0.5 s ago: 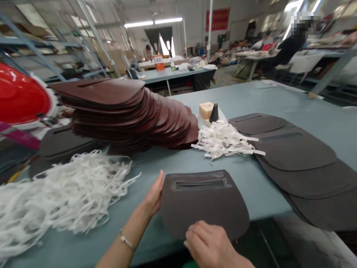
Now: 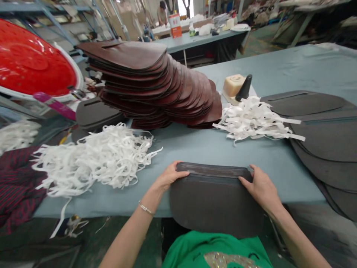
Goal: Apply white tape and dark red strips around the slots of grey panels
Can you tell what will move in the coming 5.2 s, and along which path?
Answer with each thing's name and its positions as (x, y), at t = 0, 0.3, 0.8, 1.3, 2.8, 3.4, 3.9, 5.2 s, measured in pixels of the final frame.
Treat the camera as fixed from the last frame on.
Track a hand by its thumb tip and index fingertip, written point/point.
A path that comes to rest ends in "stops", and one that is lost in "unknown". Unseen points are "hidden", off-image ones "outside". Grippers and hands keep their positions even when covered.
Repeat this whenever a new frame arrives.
grey slotted panel with dark red back: (215, 199) (213, 199) (216, 205) (214, 182) (212, 188) stops
white tape strip: hidden hidden hidden hidden (209, 147) (207, 177) (210, 167) (208, 164)
left hand: (189, 173)/(187, 164) (184, 176)/(187, 173) (176, 188)/(182, 185) (186, 165)/(185, 162) (206, 143)/(204, 147) (188, 178)/(188, 181) (181, 166)/(180, 168) (182, 163)/(180, 167)
right hand: (242, 176)/(249, 167) (245, 178)/(239, 175) (255, 191)/(244, 181) (238, 168)/(235, 159) (219, 138)/(217, 130) (229, 176)/(230, 182) (235, 169)/(237, 171) (238, 165)/(238, 168)

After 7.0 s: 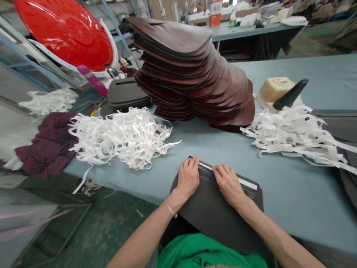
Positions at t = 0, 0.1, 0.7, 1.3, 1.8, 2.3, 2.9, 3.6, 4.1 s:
grey slotted panel with dark red back: (218, 207) (217, 206) (218, 204) (209, 196) stops
white tape strip: (225, 174) (224, 174) (220, 171) (204, 166) (210, 168) (209, 165) (212, 167) stops
white tape strip: hidden hidden hidden hidden hidden hidden hidden (200, 171) (208, 183)
left hand: (197, 169)/(200, 159) (196, 169)/(200, 159) (192, 167)/(195, 158) (177, 162)/(181, 156) (184, 166)/(183, 161) (182, 164)/(186, 156) (172, 155)/(170, 146) (192, 160)/(191, 151) (193, 178)/(194, 181)
right hand: (218, 175)/(213, 170) (232, 182)/(225, 175) (250, 187)/(243, 182) (192, 148)/(185, 145) (200, 167)/(196, 166) (197, 166)/(191, 160) (189, 152)/(186, 146) (213, 167)/(211, 170) (224, 188)/(226, 193)

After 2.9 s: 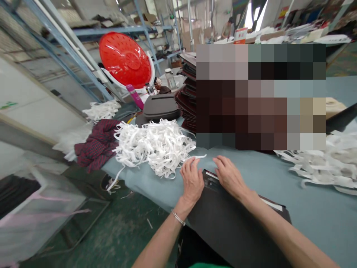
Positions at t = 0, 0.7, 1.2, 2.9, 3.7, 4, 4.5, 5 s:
grey slotted panel with dark red back: (234, 222) (234, 222) (234, 222) (234, 222) (225, 209) (226, 212) stops
white tape strip: hidden (228, 191) (239, 208) (236, 200) (228, 190) (224, 190) stops
left hand: (200, 170)/(199, 160) (222, 178)/(221, 168) (222, 198)/(222, 201) (211, 186)/(210, 184) unknown
right hand: (217, 169)/(214, 162) (244, 190)/(240, 193) (259, 218)/(260, 225) (266, 217)/(264, 216) (241, 201)/(241, 196) (236, 199)/(239, 198) (208, 181)/(205, 179) (213, 183)/(208, 181)

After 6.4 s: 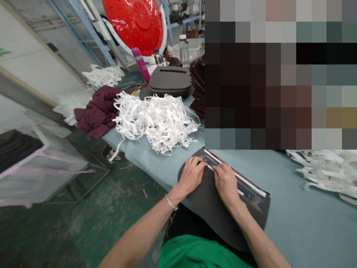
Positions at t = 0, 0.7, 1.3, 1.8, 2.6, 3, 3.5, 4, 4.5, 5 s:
white tape strip: (224, 179) (224, 179) (221, 178) (224, 180) (226, 182) (227, 184) (227, 182) (228, 184) stops
left hand: (203, 168)/(209, 165) (205, 171)/(211, 166) (204, 171)/(211, 167) (209, 174)/(214, 170) (222, 189)/(227, 183) (228, 196)/(232, 191) (236, 207)/(240, 200) (244, 218)/(247, 207) (235, 215)/(242, 210) (236, 214)/(243, 208)
right hand: (217, 170)/(213, 170) (213, 172)/(209, 171) (224, 181)/(219, 176) (231, 190)/(224, 184) (237, 193)/(230, 189) (245, 201)/(238, 197) (251, 210)/(242, 203) (257, 219)/(248, 210) (263, 220)/(259, 211) (263, 220)/(255, 207)

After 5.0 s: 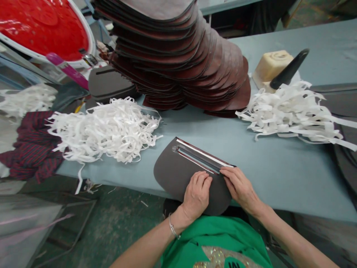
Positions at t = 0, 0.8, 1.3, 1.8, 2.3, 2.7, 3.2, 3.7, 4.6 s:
grey slotted panel with dark red back: (195, 176) (194, 177) (195, 176) (195, 177) (195, 177) (195, 176) (198, 178) (198, 181) (192, 166)
white tape strip: (197, 164) (196, 164) (195, 163) (193, 163) (193, 165) (195, 164) (194, 163) (194, 165) (188, 175)
right hand: (227, 180)/(219, 172) (223, 179)/(220, 178) (217, 174)/(217, 175) (218, 171)/(218, 173) (218, 179)/(213, 176) (224, 183)/(217, 177) (224, 186)/(214, 175) (223, 181)/(217, 174) (173, 148)/(172, 141)

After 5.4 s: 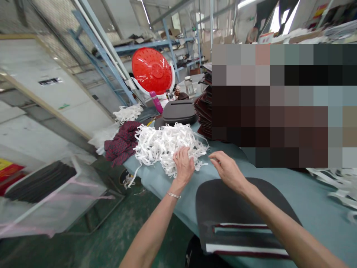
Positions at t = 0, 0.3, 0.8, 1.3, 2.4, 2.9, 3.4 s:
grey slotted panel with dark red back: (245, 217) (245, 217) (245, 217) (263, 231) (247, 204) stops
white tape strip: hidden hidden hidden (267, 190) (239, 221) stops
left hand: (191, 157)/(190, 148) (189, 158)/(186, 147) (187, 160)/(188, 150) (215, 202)/(215, 186) (210, 202)/(210, 206) (205, 197)/(205, 200) (205, 197)/(205, 197)
right hand: (213, 160)/(209, 159) (195, 153)/(194, 152) (197, 158)/(195, 161) (284, 207)/(283, 210) (278, 243)/(278, 246) (274, 244)/(277, 249) (273, 242)/(278, 248)

